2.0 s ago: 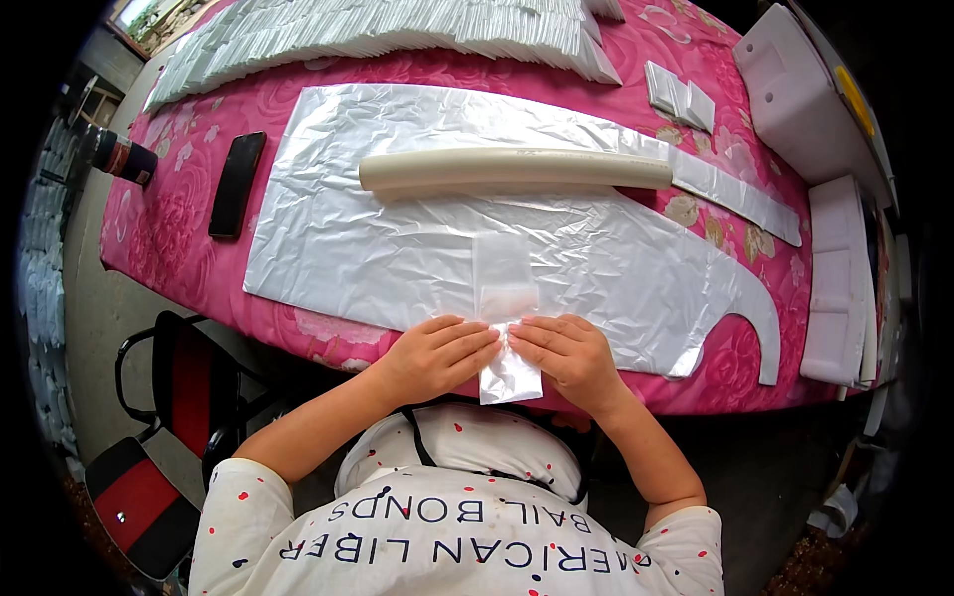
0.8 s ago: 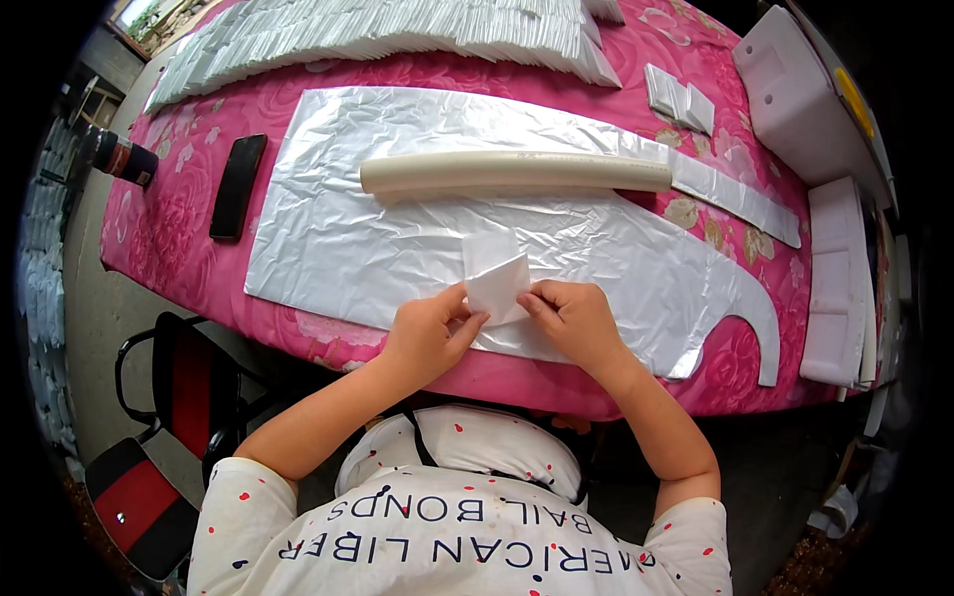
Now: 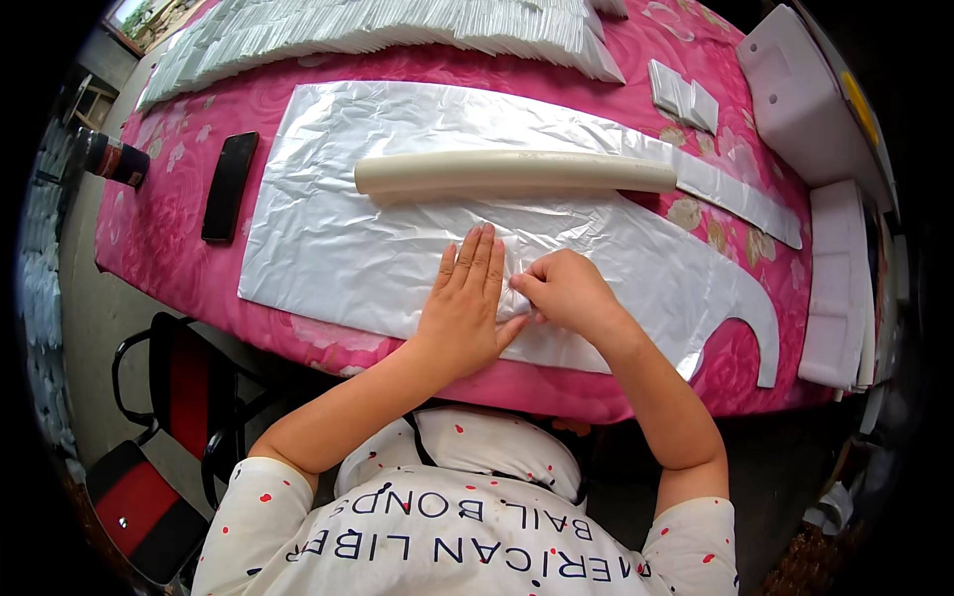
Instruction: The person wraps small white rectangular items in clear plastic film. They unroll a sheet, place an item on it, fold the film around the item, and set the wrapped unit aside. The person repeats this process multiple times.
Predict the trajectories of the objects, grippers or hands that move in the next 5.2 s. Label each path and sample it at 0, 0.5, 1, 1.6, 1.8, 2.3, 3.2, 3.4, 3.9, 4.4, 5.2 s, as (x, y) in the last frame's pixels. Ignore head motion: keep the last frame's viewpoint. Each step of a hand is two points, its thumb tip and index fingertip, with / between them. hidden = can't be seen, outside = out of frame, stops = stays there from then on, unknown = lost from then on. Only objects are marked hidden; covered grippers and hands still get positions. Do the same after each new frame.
cream plastic tube: (516, 170) (516, 170) (516, 170) (516, 170) (516, 170) (516, 170) (559, 273) (574, 279) (579, 284) (583, 281) (580, 296)
white plastic bag: (504, 283) (506, 279) (481, 276) (426, 387) (582, 208) (704, 112) stops
white plastic bag: (435, 228) (435, 228) (435, 228) (435, 228) (435, 228) (435, 228) (435, 228) (435, 228) (578, 241) (509, 226) (477, 215)
left hand: (521, 319)/(497, 244) (526, 329)/(499, 240) (398, 393)/(409, 378) (415, 396)/(418, 387) (421, 383)/(426, 371) (429, 378)/(438, 367) (569, 374)/(583, 296) (584, 379)/(596, 306) (579, 378)/(599, 307) (576, 330)/(578, 319) (546, 297)/(567, 252)
right hand: (517, 280)/(529, 303) (539, 299)/(548, 285) (430, 290)/(442, 226) (450, 378)/(448, 368) (607, 222)/(615, 212) (711, 124)/(727, 123) (617, 319)/(622, 274) (725, 295)/(735, 269) (762, 320)/(769, 325) (548, 399)/(552, 363) (547, 419)/(568, 404)

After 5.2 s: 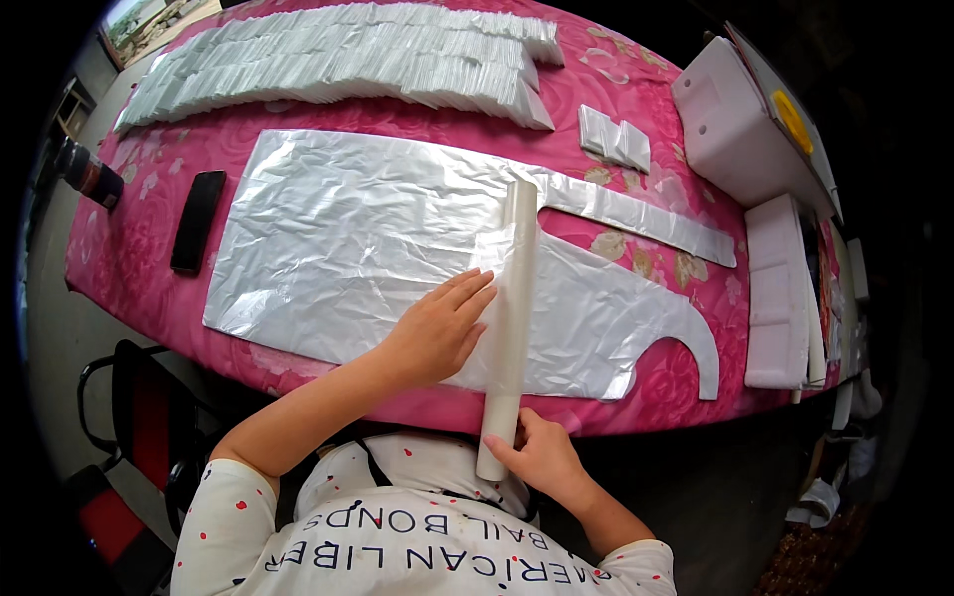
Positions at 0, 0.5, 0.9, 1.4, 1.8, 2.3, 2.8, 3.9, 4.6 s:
cream plastic tube: (511, 326) (509, 327) (513, 325) (513, 325) (513, 325) (516, 318) (508, 323) (282, 239) (356, 244)
white plastic bag: (417, 256) (416, 259) (414, 257) (415, 256) (409, 241) (379, 244) (381, 247) (320, 206) (391, 207)
left hand: (478, 327)/(495, 286) (487, 324)/(494, 278) (488, 324)/(496, 280) (485, 326)/(493, 281) (494, 324)/(501, 278) (485, 299)/(490, 254) (466, 189)/(491, 211) (271, 378)/(231, 324) (264, 405)/(354, 397)
right hand: (488, 439)/(509, 427) (518, 281)/(514, 316) (584, 176)/(574, 173) (700, 175)/(685, 154) (283, 253)/(280, 240) (440, 349)/(435, 306) (496, 366)/(490, 320) (253, 261)/(254, 207) (357, 272)/(286, 203)

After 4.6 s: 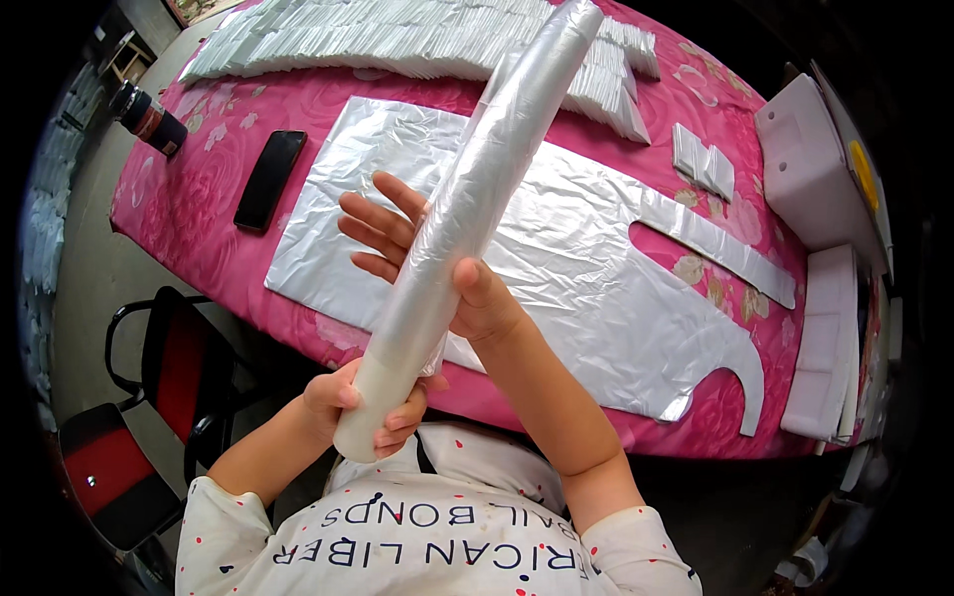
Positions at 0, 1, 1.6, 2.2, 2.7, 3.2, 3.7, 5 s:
cream plastic tube: (459, 231) (453, 205) (512, 240) (495, 301) (490, 365) stops
white plastic bag: (477, 194) (470, 177) (533, 213) (529, 275) (530, 330) (521, 340) stops
left hand: (338, 389)/(434, 389) (434, 387)/(432, 353) (368, 379)/(468, 415) (448, 383)/(441, 375) (442, 430)/(426, 412) (430, 429)/(424, 415) stops
right hand: (481, 267)/(383, 175) (443, 322)/(437, 284) (452, 400)/(428, 351) (477, 386)/(490, 348) (470, 368)/(483, 355) (611, 270)/(626, 265) (608, 279)/(608, 285) (612, 269)/(610, 293)

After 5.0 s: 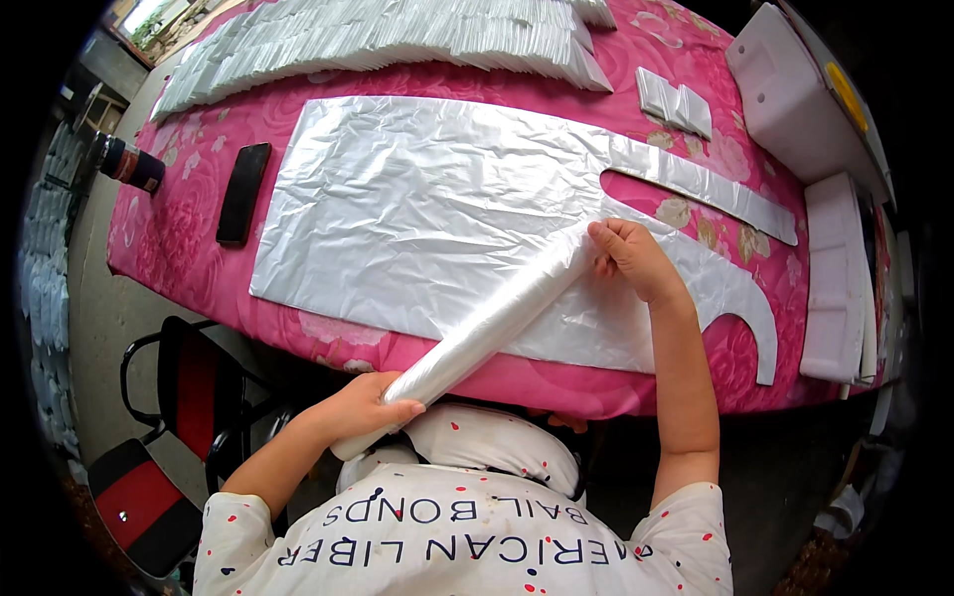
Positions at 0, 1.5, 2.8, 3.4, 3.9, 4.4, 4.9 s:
cream plastic tube: (475, 337) (476, 338) (473, 341) (436, 408) (517, 302) (525, 303) (580, 267)
white plastic bag: (499, 314) (501, 316) (498, 318) (640, 267) (553, 261) (557, 252) (543, 269)
left hand: (422, 411)/(419, 399) (415, 410)/(417, 405) (402, 418)/(405, 423) (367, 458)/(371, 448) (473, 316)/(482, 276) (501, 409)/(527, 347) (521, 415)/(541, 353)
right hand: (588, 223)/(591, 249) (610, 257)/(597, 233) (587, 243)/(589, 246) (720, 206)/(720, 216) (623, 172)/(623, 177) (624, 154)/(628, 152) (582, 289)/(586, 244)

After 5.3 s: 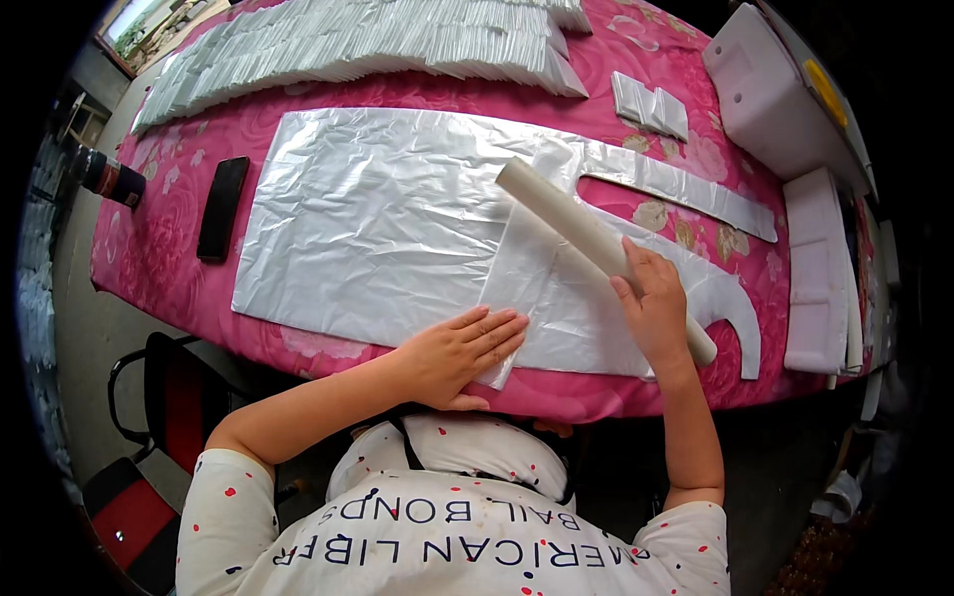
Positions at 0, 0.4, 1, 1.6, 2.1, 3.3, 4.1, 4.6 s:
cream plastic tube: (611, 255) (529, 233) (546, 184) stops
white plastic bag: (525, 262) (518, 278) (516, 300) (521, 313) (522, 259) (506, 317) stops
left hand: (493, 405)/(524, 335) (505, 411)/(535, 366) (485, 397)/(518, 381) (488, 340)/(511, 301) (518, 335)/(521, 274) (477, 372)/(507, 346) (481, 365)/(502, 336) (479, 350)/(496, 323)
right hand: (617, 282)/(626, 240) (535, 249)/(524, 210) (542, 319)/(504, 294) (540, 318)/(531, 301) (532, 279)/(540, 282) (529, 350)/(515, 334) (529, 349)/(512, 334) (536, 342)/(519, 322)

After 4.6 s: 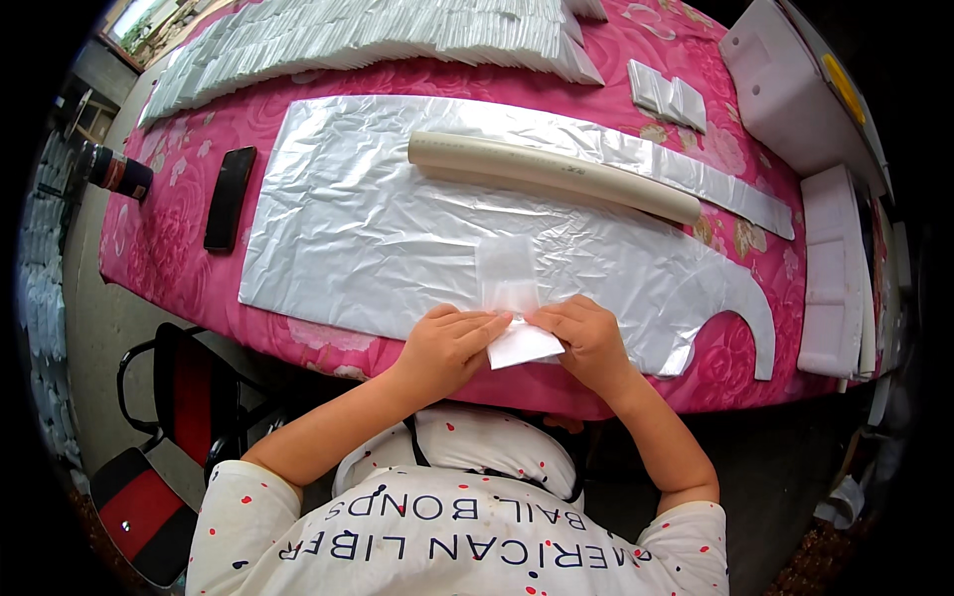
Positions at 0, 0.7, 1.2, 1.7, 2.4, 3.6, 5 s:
cream plastic tube: (559, 173) (559, 173) (559, 173) (559, 173) (559, 173) (559, 173) (512, 248)
white plastic bag: (514, 302) (504, 284) (512, 285) (514, 287) (458, 369) (521, 342) (701, 97)
left hand: (488, 343)/(506, 315) (494, 318)/(468, 250) (532, 332)/(519, 256) (538, 332)/(514, 248) (440, 354)/(475, 319) (465, 346)/(477, 342) (526, 345)/(530, 277)
right hand: (547, 336)/(530, 315) (525, 291)/(541, 303) (530, 289)/(538, 305) (524, 310)/(538, 304) (493, 391)/(487, 342) (535, 323)/(529, 333) (576, 353)/(573, 309)

